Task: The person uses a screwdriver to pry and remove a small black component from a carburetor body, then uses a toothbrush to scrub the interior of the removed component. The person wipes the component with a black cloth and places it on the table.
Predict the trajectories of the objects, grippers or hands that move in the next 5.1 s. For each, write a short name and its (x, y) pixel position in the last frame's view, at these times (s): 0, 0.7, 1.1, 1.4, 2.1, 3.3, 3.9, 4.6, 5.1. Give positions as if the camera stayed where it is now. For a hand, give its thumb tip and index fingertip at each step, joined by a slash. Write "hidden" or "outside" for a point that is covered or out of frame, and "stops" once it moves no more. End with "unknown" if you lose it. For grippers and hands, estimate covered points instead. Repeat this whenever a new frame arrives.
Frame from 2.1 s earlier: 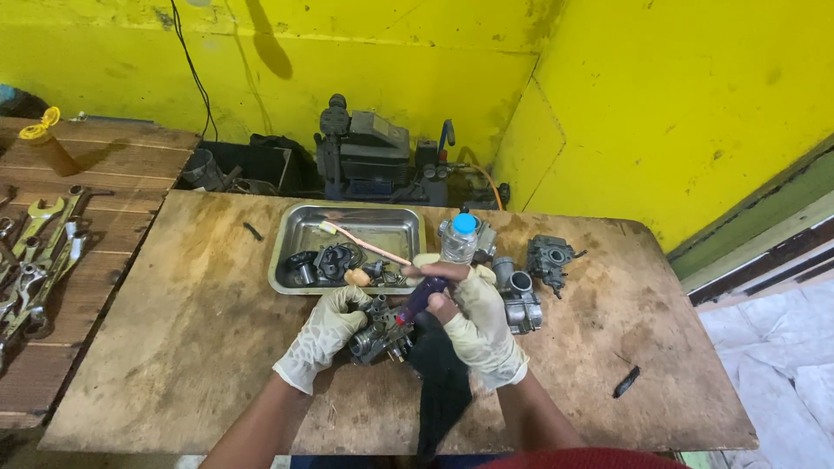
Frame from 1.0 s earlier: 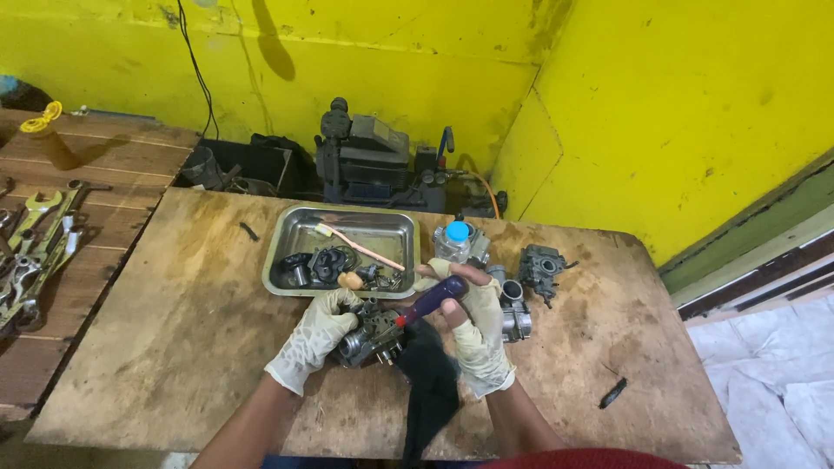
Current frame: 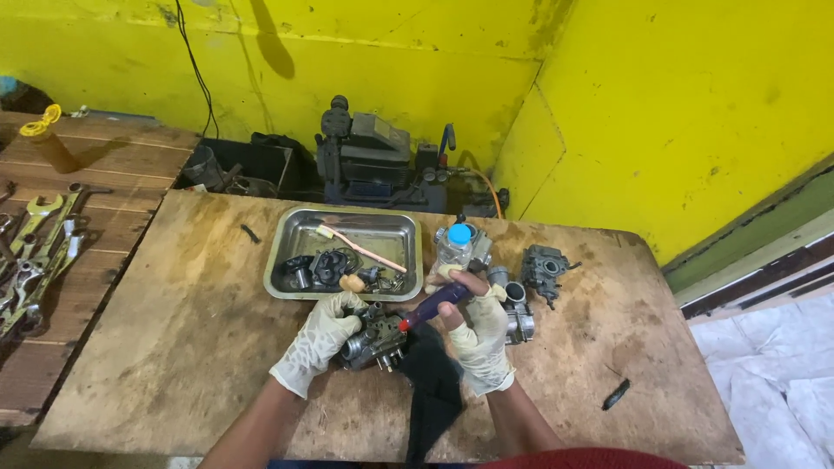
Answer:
purple-handled screwdriver: (425, 311) (423, 313) (422, 323) (419, 320) (417, 322) (418, 357) (416, 345) (426, 322) (423, 325)
right hand: (441, 300)/(451, 270) (429, 315)/(454, 268) (425, 326)/(456, 288) (430, 320)/(455, 287) (429, 316)/(433, 283) (375, 351)/(380, 351) (380, 358)/(385, 347) (376, 361)/(375, 326) (390, 356)/(394, 336)

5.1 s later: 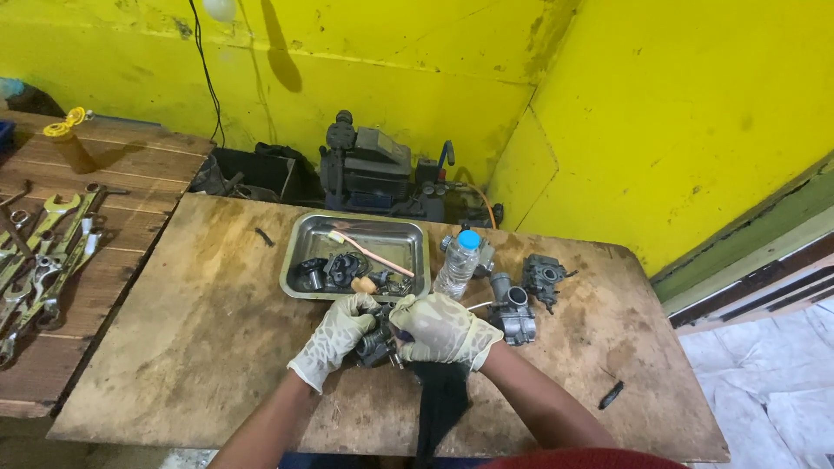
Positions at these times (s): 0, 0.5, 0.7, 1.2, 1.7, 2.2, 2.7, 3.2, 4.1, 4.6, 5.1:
purple-handled screwdriver: (433, 326) (435, 332) (439, 331) (431, 335) (435, 337) (441, 304) (439, 289) (446, 356) (443, 362) (445, 360) (444, 370)
right hand: (401, 354)/(405, 336) (399, 348)/(411, 341) (399, 347)/(411, 338) (396, 352)/(403, 345) (395, 352)/(404, 344) (405, 298)/(420, 291) (413, 285)/(419, 281) (404, 361)/(413, 344) (400, 357)/(408, 343) (408, 353)/(416, 342) (405, 371)/(421, 342)

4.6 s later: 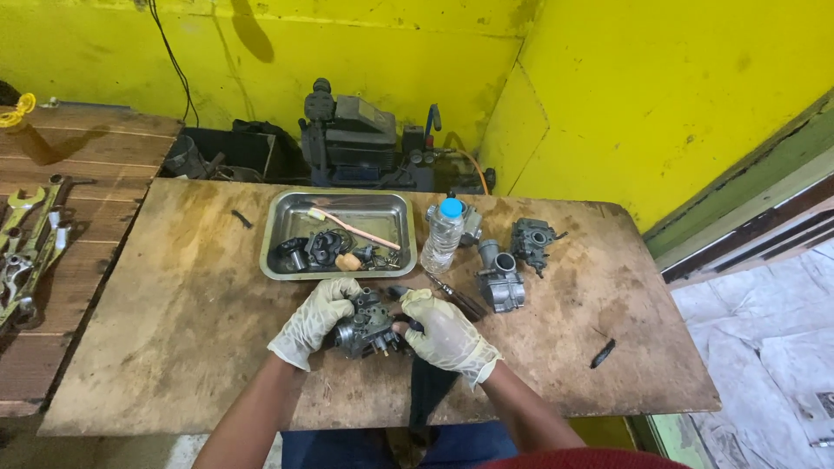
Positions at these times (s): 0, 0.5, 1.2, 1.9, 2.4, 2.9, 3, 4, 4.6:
purple-handled screwdriver: (433, 331) (430, 342) (427, 345) (460, 335) (453, 337) (446, 297) (420, 306) (447, 284) (456, 320)
gray open carburetor body: (366, 324) (373, 323) (372, 321) (422, 312) (424, 311) (392, 321) (375, 324) (360, 317) (360, 317)
left hand: (351, 312)/(363, 304) (357, 313)/(361, 308) (340, 282)/(370, 291) (302, 269)/(356, 276) (312, 273)/(357, 266) (291, 262)/(339, 255) (286, 257)/(332, 258) (286, 263)/(335, 260) (263, 268)/(308, 258)
right hand: (394, 327)/(403, 315) (390, 346)/(406, 316) (395, 344)/(402, 316) (439, 291)/(441, 299) (430, 291)/(425, 295) (410, 315)/(409, 305) (390, 327)/(397, 315) (436, 298)/(422, 287) (462, 333)/(467, 319)

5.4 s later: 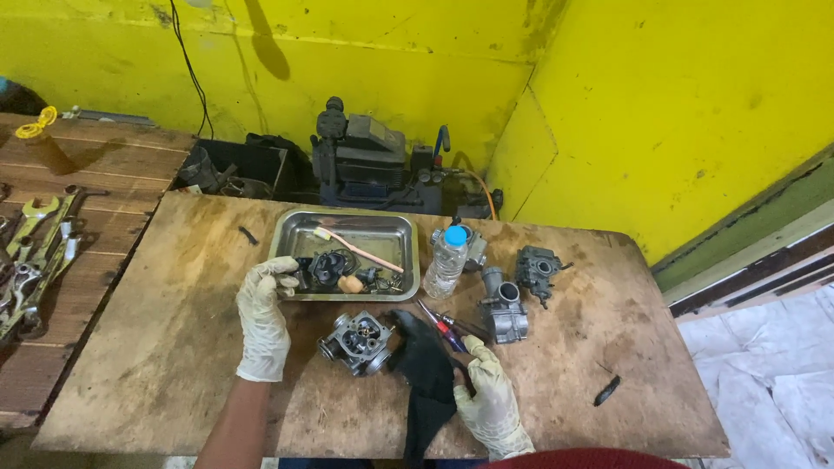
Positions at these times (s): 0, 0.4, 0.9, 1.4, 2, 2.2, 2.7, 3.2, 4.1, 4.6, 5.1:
black diaphragm with slide piston: (301, 272) (301, 272) (301, 272) (301, 272) (301, 272) (297, 275) (288, 264) (275, 269) (267, 269) (273, 272) (277, 270)
pink toothbrush: (358, 251) (358, 251) (358, 251) (358, 251) (358, 251) (358, 251) (358, 251) (358, 251) (352, 246) (356, 239) (325, 274)
left hand: (269, 277)/(287, 265) (275, 273)/(283, 262) (281, 267)/(272, 243) (307, 274)/(287, 246) (291, 283)/(281, 252) (288, 280)/(291, 263) (274, 271)/(277, 258) (262, 265)/(262, 257) (255, 259)/(250, 251) (262, 259)/(257, 249) (266, 260)/(263, 254)
right hand: (459, 369)/(463, 350) (458, 370)/(462, 359) (455, 372)/(451, 352) (457, 373)/(456, 351) (457, 370)/(461, 363) (457, 371)/(462, 356) (459, 369)/(466, 356) (383, 319)/(395, 321) (377, 251)/(381, 245) (371, 254)/(375, 246) (356, 272)/(357, 267)

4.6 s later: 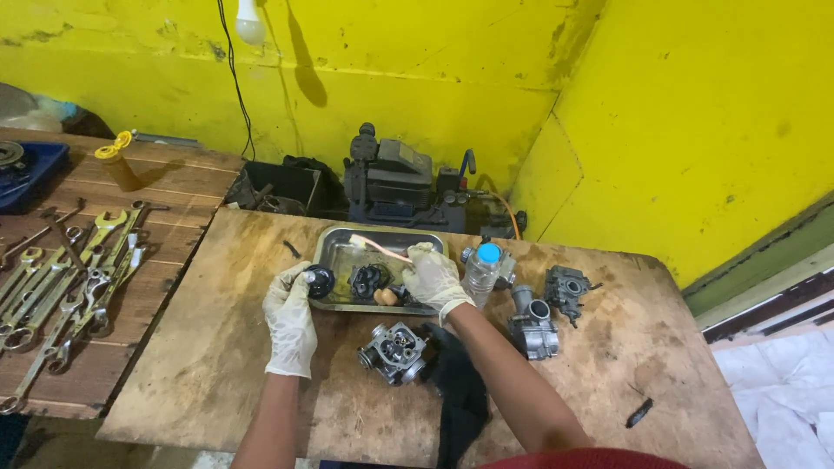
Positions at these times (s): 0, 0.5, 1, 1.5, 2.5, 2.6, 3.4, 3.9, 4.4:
black diaphragm with slide piston: (317, 281) (319, 280) (327, 279) (327, 283) (322, 281) (322, 282) (325, 280) (346, 285) (355, 268)
pink toothbrush: (391, 254) (363, 285) (367, 280) (375, 270) (369, 276) (369, 279) (379, 269) (350, 246) (336, 315)
left hand: (307, 269)/(303, 260) (310, 270)/(307, 266) (321, 273)/(316, 268) (323, 271)/(319, 265) (315, 271)/(310, 263) (316, 271)/(313, 263) (317, 273)/(313, 264) (336, 276)/(329, 265) (354, 277)/(379, 286)
right hand: (405, 268)/(408, 261) (391, 284)/(393, 280) (391, 276)/(399, 277) (403, 268)/(415, 269) (398, 280)/(395, 273) (397, 281)/(394, 274) (402, 277)/(401, 270) (349, 283)/(353, 273) (371, 281)/(368, 275)

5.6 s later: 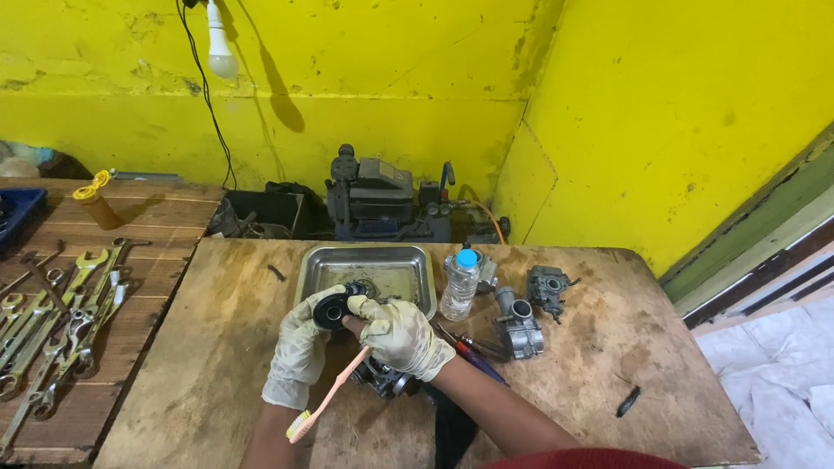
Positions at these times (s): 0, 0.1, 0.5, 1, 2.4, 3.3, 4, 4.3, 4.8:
black diaphragm with slide piston: (334, 311) (333, 311) (335, 308) (347, 306) (320, 288) (353, 312) (353, 309) (357, 313) (374, 281)
pink toothbrush: (335, 387) (335, 387) (329, 378) (330, 368) (369, 288) (360, 287) (368, 294) (367, 293) (397, 308)
left hand: (339, 314)/(336, 286) (340, 314)/(337, 286) (329, 310)/(331, 288) (336, 315)/(340, 290) (315, 301)/(310, 291) (336, 317)/(345, 314) (333, 318)/(345, 309) (336, 315)/(345, 306) (361, 293)/(358, 276)
right hand: (359, 317)/(347, 311) (360, 317)/(350, 316) (359, 325)/(334, 307) (354, 327)/(362, 322) (397, 304)/(393, 296) (353, 301)/(347, 290) (372, 313)/(380, 318) (374, 322)/(368, 325) (389, 273)/(391, 271)

